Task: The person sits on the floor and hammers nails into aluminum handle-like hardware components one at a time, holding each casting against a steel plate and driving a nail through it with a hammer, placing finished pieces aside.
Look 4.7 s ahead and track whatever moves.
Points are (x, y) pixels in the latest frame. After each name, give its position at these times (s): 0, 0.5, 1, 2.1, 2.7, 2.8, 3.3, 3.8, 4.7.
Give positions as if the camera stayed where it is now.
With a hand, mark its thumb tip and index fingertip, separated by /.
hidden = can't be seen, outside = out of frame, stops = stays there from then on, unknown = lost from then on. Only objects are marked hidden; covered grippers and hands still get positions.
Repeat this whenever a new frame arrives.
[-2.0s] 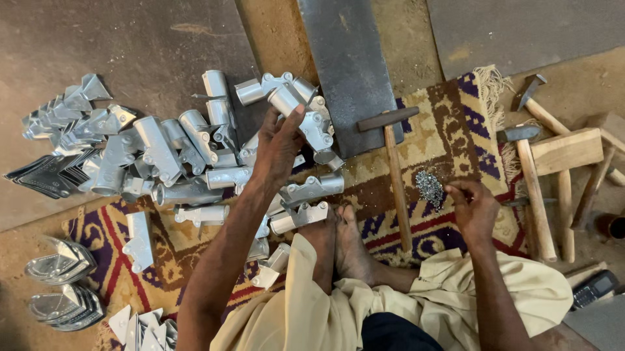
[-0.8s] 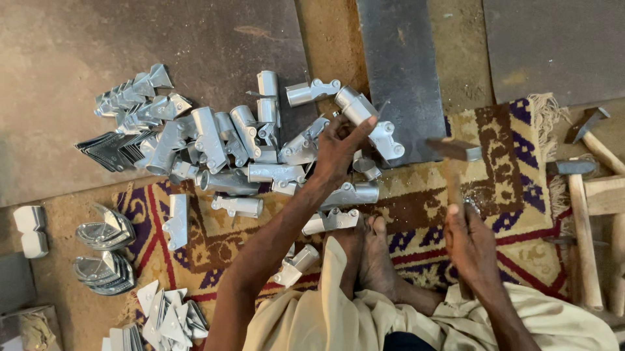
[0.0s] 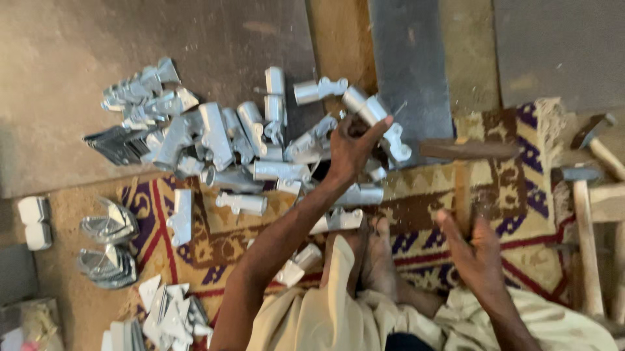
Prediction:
wooden-handled cross-peen hammer: (463, 185) (447, 190) (446, 179) (446, 179) (465, 206) (453, 207) (472, 223) (432, 196) (445, 177)
aluminum tubular handle component: (386, 130) (389, 133) (357, 143) (361, 150) (372, 156) (371, 155) (373, 156) (372, 153) (367, 133)
left hand: (387, 127)/(374, 129) (388, 124)/(377, 125) (346, 130)/(354, 117) (354, 146)/(353, 148) (359, 152)/(359, 154) (358, 150)/(358, 153) (367, 151)/(361, 156) (366, 148)/(360, 152) (358, 128)/(355, 135)
right hand: (447, 221)/(454, 233) (443, 209)/(442, 225) (466, 216)/(483, 209) (405, 180)/(455, 151) (464, 236)/(453, 252) (455, 237)/(444, 254) (461, 249)/(449, 256) (443, 227)/(442, 237) (442, 209)/(437, 225)

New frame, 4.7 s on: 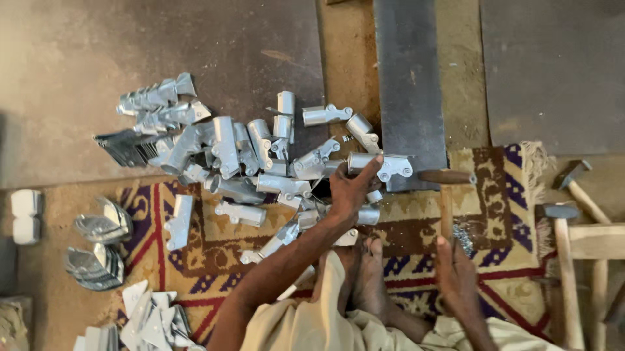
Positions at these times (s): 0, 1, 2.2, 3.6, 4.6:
wooden-handled cross-peen hammer: (446, 210) (438, 189) (453, 196) (423, 182) (436, 179)
aluminum tubular handle component: (381, 166) (372, 149) (404, 135) (402, 130) (401, 120)
left hand: (374, 160)/(368, 166) (357, 140)/(348, 139) (372, 147)/(369, 154) (383, 147)/(374, 151) (378, 140)/(371, 144)
right hand: (443, 238)/(437, 252) (491, 190)/(502, 184) (440, 227)/(442, 236) (429, 219)/(425, 233) (429, 214)/(421, 236)

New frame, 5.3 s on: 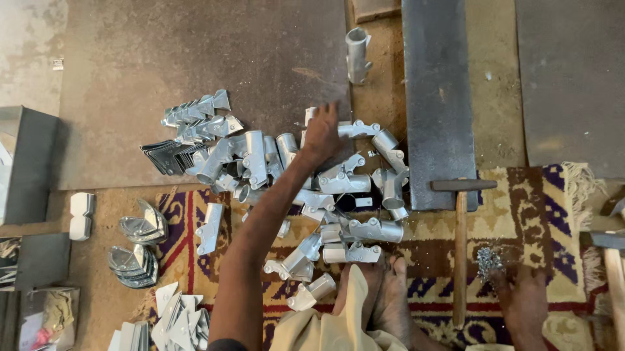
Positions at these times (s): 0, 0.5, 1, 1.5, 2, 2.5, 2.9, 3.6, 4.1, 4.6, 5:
wooden-handled cross-peen hammer: (461, 226) (461, 226) (461, 226) (461, 226) (473, 236) (485, 255) (482, 258) (486, 252) (478, 253) (473, 246) (471, 248)
aluminum tubular handle component: (357, 55) (396, 69) stops
aluminum tubular handle component: (355, 129) (349, 121) (409, 158) (409, 177) (409, 198) (409, 197) (410, 201) (410, 205) (411, 206) (408, 200) (408, 201)
left hand: (344, 132)/(336, 102) (355, 133)/(343, 109) (385, 155)/(383, 138) (394, 178)/(385, 169) (387, 190)/(389, 187) (399, 193)/(398, 193) (400, 195)/(397, 197) (406, 198)/(399, 198) stops

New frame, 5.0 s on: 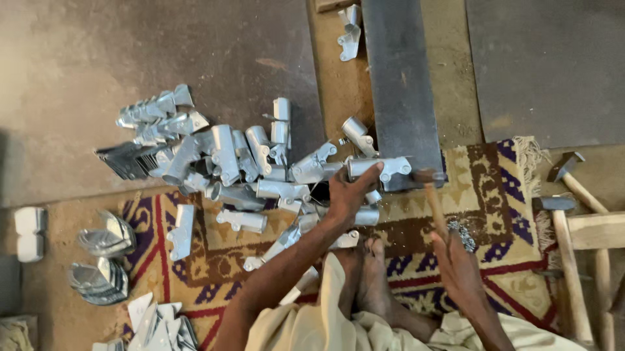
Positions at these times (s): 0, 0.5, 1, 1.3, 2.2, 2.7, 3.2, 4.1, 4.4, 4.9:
wooden-handled cross-peen hammer: (436, 210) (429, 208) (429, 208) (429, 208) (429, 208) (459, 223) (445, 222) (439, 216) (429, 210) (544, 244)
aluminum tubular handle component: (380, 169) (354, 161) (361, 159) (362, 159) (375, 158) (393, 169) stops
left hand: (378, 167)/(372, 167) (347, 160)/(347, 158) (355, 158)/(352, 155) (356, 158)/(353, 154) (355, 162)/(355, 162) (373, 170)/(370, 177) (380, 174)/(372, 182) (383, 176)/(374, 181) (384, 176)/(373, 183) (384, 176)/(373, 185)
right hand: (439, 236)/(439, 241) (458, 223)/(456, 224) (461, 248)/(469, 248) (471, 255)/(477, 253) (410, 217)/(448, 201) (456, 253)/(447, 269) (448, 256)/(437, 270) (443, 246)/(439, 256) (436, 244)/(440, 252) (471, 263)/(459, 261)

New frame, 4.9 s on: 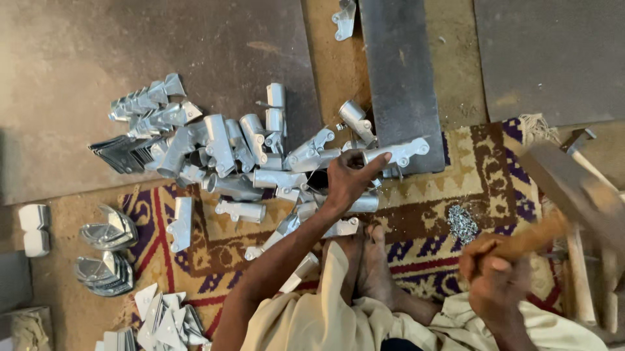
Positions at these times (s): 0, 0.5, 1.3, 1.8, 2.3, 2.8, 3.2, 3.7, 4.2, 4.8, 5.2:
wooden-handled cross-peen hammer: (552, 224) (438, 190) (445, 184) (445, 184) (445, 184) (445, 184) (445, 193) (450, 209) (450, 216) (426, 202) (444, 204)
aluminum tubular handle component: (395, 153) (379, 150) (362, 195) (358, 187) (360, 188) (365, 175) (375, 168) (385, 168) (387, 167) (387, 167) (384, 162)
left hand: (385, 158)/(374, 168) (367, 152)/(358, 154) (349, 149)/(376, 158) (368, 167)/(355, 150) (366, 165)/(357, 152) (366, 157)/(353, 151) (377, 152)/(371, 156) (389, 153)/(377, 157) (396, 154)/(377, 158) (395, 153)/(375, 158) (391, 148)/(375, 155)
right hand: (475, 244)/(462, 242) (431, 217)/(422, 239) (491, 247)/(495, 245) (496, 248)/(507, 244) (405, 178)/(428, 150) (429, 215)/(459, 200) (435, 225)/(439, 231) (448, 240)/(442, 257) (450, 246)/(442, 258) (435, 235)/(439, 239) (441, 242)/(440, 251)

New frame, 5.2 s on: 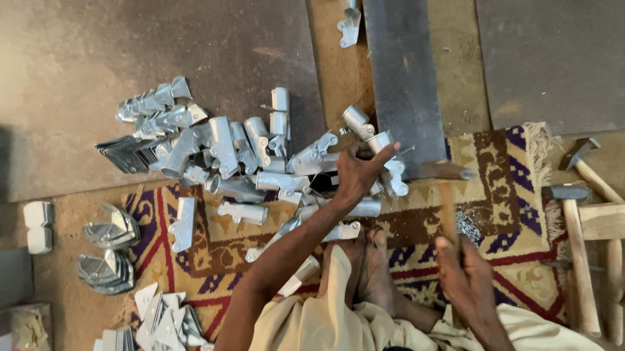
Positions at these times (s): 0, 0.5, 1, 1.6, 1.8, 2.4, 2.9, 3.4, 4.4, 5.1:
wooden-handled cross-peen hammer: (447, 205) (435, 204) (431, 197) (431, 197) (431, 197) (431, 197) (459, 203) (451, 225) (493, 224) (434, 191)
aluminum tubular handle component: (389, 164) (387, 165) (351, 162) (365, 159) (362, 158) (361, 148) (381, 151) (383, 152) (385, 152) (324, 119)
left hand: (396, 149)/(379, 157) (391, 150)/(377, 154) (337, 135)/(339, 141) (363, 151)/(361, 144) (361, 148)/(359, 140) (359, 144)/(355, 140) (378, 148)/(368, 144) (385, 145)/(374, 146) (388, 143)/(375, 145) (313, 97)/(316, 110)
right hand: (444, 244)/(443, 253) (435, 230)/(428, 248) (464, 233)/(475, 230) (455, 237)/(459, 232) (464, 234)/(467, 229) (412, 209)/(457, 183) (455, 231)/(448, 250) (449, 240)/(445, 238) (459, 241)/(452, 253) (438, 207)/(425, 227)

